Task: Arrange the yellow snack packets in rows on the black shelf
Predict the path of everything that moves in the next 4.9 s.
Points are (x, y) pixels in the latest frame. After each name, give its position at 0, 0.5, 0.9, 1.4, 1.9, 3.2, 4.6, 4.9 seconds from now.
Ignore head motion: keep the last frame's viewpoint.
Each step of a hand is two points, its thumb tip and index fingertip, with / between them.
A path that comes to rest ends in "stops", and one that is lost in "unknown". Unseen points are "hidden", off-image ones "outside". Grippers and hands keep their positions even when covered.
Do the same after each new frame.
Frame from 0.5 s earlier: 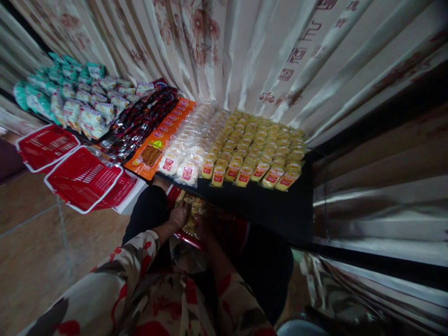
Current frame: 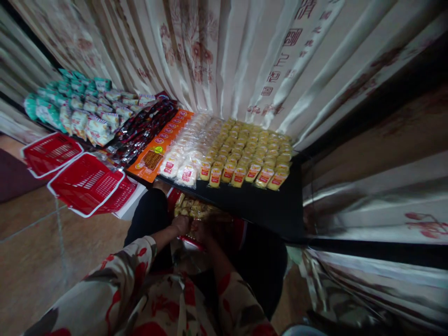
yellow snack packet with red label: hidden hidden (202, 221) (231, 217) (260, 189) (265, 179) stops
left hand: (189, 228)/(190, 226) (191, 222)/(194, 220) (196, 217)/(201, 212) (233, 207)/(240, 201) (259, 210)/(265, 196) (243, 209)/(250, 207) (203, 233)/(207, 230) (199, 224)/(205, 216)

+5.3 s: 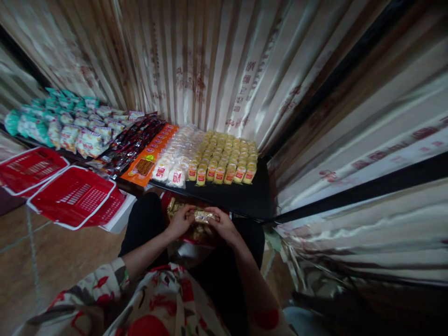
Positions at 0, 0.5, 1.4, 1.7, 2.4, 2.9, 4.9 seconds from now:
yellow snack packet with red label: (204, 217) (218, 213) (231, 203) (235, 208) (246, 194) (240, 178) (239, 178)
left hand: (191, 217)/(196, 208) (207, 221)/(214, 206) (230, 204)/(229, 198) (232, 206)/(232, 204) (236, 202)/(236, 200) (233, 201)/(242, 192) unknown
right hand: (207, 219)/(205, 211) (226, 213)/(223, 205) (241, 208)/(235, 205) (246, 205)/(237, 210) (249, 196)/(254, 189) (240, 182)/(244, 177) unknown

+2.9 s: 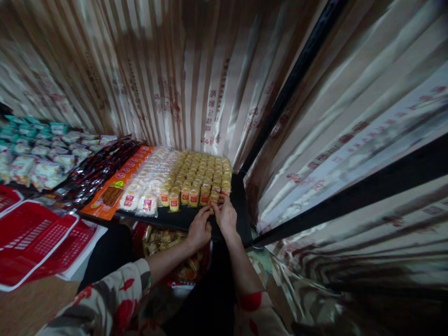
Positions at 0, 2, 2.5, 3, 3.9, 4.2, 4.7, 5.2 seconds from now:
yellow snack packet with red label: hidden hidden hidden (181, 243) (193, 234) (198, 232) (217, 218) (229, 204)

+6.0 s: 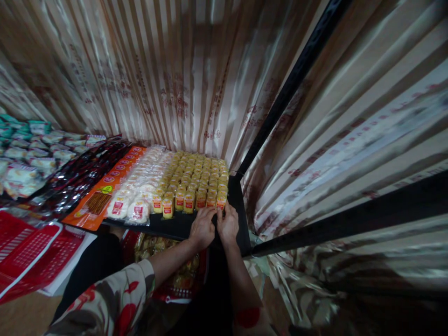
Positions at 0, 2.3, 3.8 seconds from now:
left hand: (209, 225)/(219, 212) (148, 257)/(149, 249) (199, 230)/(201, 225)
right hand: (221, 209)/(224, 201) (155, 257)/(153, 255) (212, 242)/(209, 231)

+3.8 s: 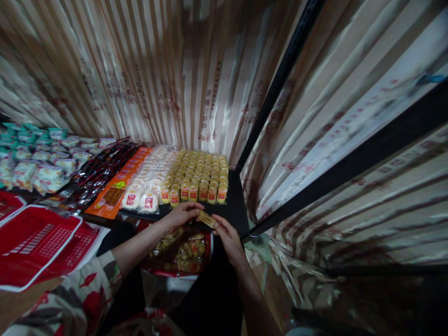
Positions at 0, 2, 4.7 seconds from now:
yellow snack packet with red label: (206, 219) (233, 188) (229, 163)
right hand: (214, 222)/(212, 216) (237, 191)/(236, 190) (224, 210)/(223, 202)

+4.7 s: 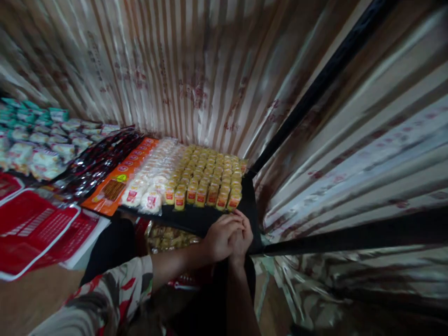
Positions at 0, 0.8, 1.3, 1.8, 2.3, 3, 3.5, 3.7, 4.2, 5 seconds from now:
yellow snack packet with red label: hidden hidden hidden hidden (166, 255) (192, 255) (201, 248) (209, 243) (244, 202) (254, 169)
left hand: (235, 232)/(246, 230) (165, 249)/(168, 248) (154, 230)/(155, 226) (160, 236)/(161, 229) (164, 253)/(168, 243) (193, 271)/(192, 252) (199, 243)/(200, 241) (209, 230)/(207, 236) (247, 198)/(245, 193) (252, 167)/(257, 164)
right hand: (235, 221)/(234, 211) (173, 252)/(170, 250) unknown

